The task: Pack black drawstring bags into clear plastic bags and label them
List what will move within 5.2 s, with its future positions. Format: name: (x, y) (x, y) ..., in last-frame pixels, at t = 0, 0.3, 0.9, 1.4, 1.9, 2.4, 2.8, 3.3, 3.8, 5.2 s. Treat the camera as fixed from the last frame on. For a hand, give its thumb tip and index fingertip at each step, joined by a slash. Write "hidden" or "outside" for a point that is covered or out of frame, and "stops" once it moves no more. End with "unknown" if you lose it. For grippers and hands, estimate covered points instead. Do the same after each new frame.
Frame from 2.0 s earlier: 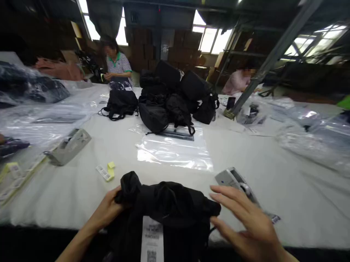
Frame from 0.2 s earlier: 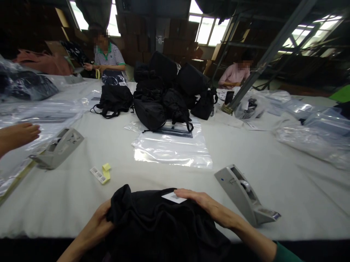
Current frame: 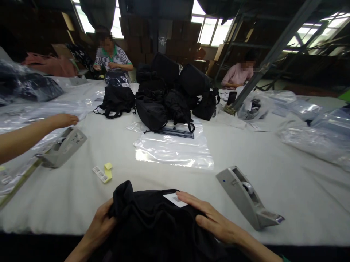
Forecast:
black drawstring bag: (161, 227) (162, 209) (160, 210) (163, 209) (169, 209) (172, 200) (170, 194) (168, 189) stops
clear plastic bag: (174, 149) (174, 149) (174, 149) (174, 149) (174, 149) (174, 149) (174, 149) (174, 149) (175, 146) (161, 149)
left hand: (124, 207)/(127, 200) (138, 177)/(138, 178) (143, 179)/(142, 182) (145, 176)/(142, 182) (142, 192)/(141, 172) (163, 236)/(171, 205) (159, 214)/(167, 200) (163, 160)/(166, 158) (162, 151)/(162, 148) unknown

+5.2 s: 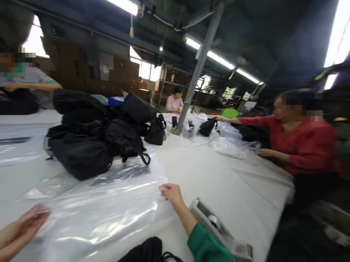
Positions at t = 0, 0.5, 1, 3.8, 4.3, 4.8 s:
black drawstring bag: (145, 253) (145, 253) (145, 253) (145, 253) outside outside
clear plastic bag: (107, 215) (118, 210) (124, 196) hidden hidden outside
right hand: (167, 184)/(168, 188) (177, 189)/(175, 191) (166, 200)/(172, 202) unknown

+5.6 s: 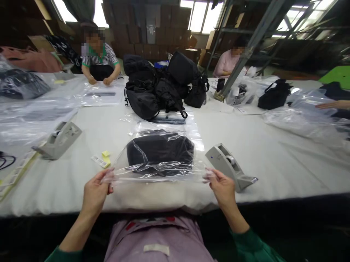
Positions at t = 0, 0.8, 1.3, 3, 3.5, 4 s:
black drawstring bag: (160, 154) (161, 150) (148, 143) (144, 134) (154, 139) (145, 146)
clear plastic bag: (160, 160) (153, 153) (142, 153) (143, 149) (152, 152) (141, 169)
left hand: (117, 181)/(114, 174) (120, 157)/(121, 164) (119, 168)/(118, 174) (160, 181)/(160, 182) unknown
right hand: (206, 175)/(203, 174) (165, 162)/(166, 150) (163, 158)/(159, 147) (145, 158)/(145, 162) (143, 161)/(148, 163) (146, 157)/(145, 145)

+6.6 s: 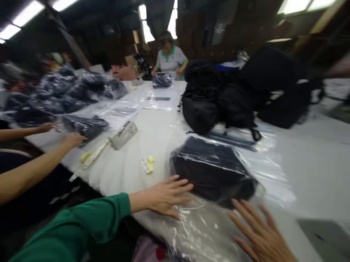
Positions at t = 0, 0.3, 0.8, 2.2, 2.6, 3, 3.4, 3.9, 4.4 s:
clear plastic bag: (208, 196) (205, 214) (199, 207) (195, 205) (196, 204) (199, 194) (203, 187) (200, 187) (206, 189)
left hand: (175, 223)/(190, 204) (155, 229)/(168, 226) (151, 223)/(161, 214) (170, 232)/(179, 219) (158, 261)/(177, 228) (154, 220)/(161, 223) (167, 175)/(167, 175) stops
right hand: (239, 234)/(232, 217) outside/(256, 255) outside/(220, 242) (209, 245)/(202, 223) outside outside/(234, 259) (246, 209)/(242, 207) outside/(263, 226) (301, 246)/(288, 247)

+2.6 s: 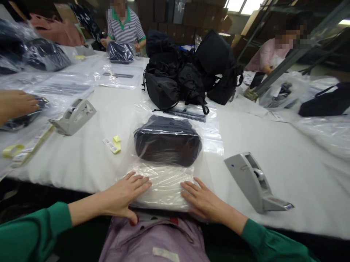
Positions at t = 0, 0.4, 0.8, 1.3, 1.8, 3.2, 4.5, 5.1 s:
black drawstring bag: (167, 141) (167, 141) (167, 141) (167, 141) (167, 141) (175, 141) (170, 140) (170, 143)
clear plastic bag: (166, 162) (167, 151) (171, 143) (170, 145) (175, 144) (177, 144) (168, 142) (172, 145)
left hand: (138, 210)/(152, 182) (130, 181)/(137, 182) (138, 142)/(138, 143) (140, 140)/(135, 142) (138, 142)/(136, 144) (169, 155)/(166, 139) (128, 159)/(128, 158) (175, 143)/(173, 143)
right hand: (189, 212)/(180, 194) (196, 185)/(191, 184) (199, 150)/(197, 151) (211, 202)/(207, 157) (225, 162)/(219, 166) (222, 146)/(218, 148) (184, 144)/(184, 132) (191, 147)/(194, 135)

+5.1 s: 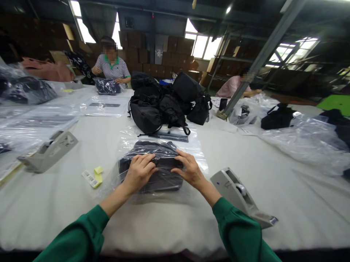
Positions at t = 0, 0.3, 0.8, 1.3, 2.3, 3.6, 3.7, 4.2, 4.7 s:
clear plastic bag: (151, 170) (153, 169) (155, 173) (153, 174) (155, 175) (149, 197) (149, 197) (149, 191) (148, 196)
left hand: (156, 167)/(155, 167) (152, 167)/(153, 164) (152, 168)/(152, 166) (153, 164)/(152, 163) (152, 167)/(150, 164) outside (155, 244)/(172, 254) (145, 219)/(157, 207) (148, 203)/(160, 199)
right hand: (172, 170)/(173, 157) (173, 165)/(174, 157) (244, 174)/(238, 170) (260, 212)/(257, 217) (289, 237)/(281, 234) (227, 206)/(231, 187) (220, 205)/(224, 185) (176, 202)/(171, 189) (199, 214)/(183, 215)

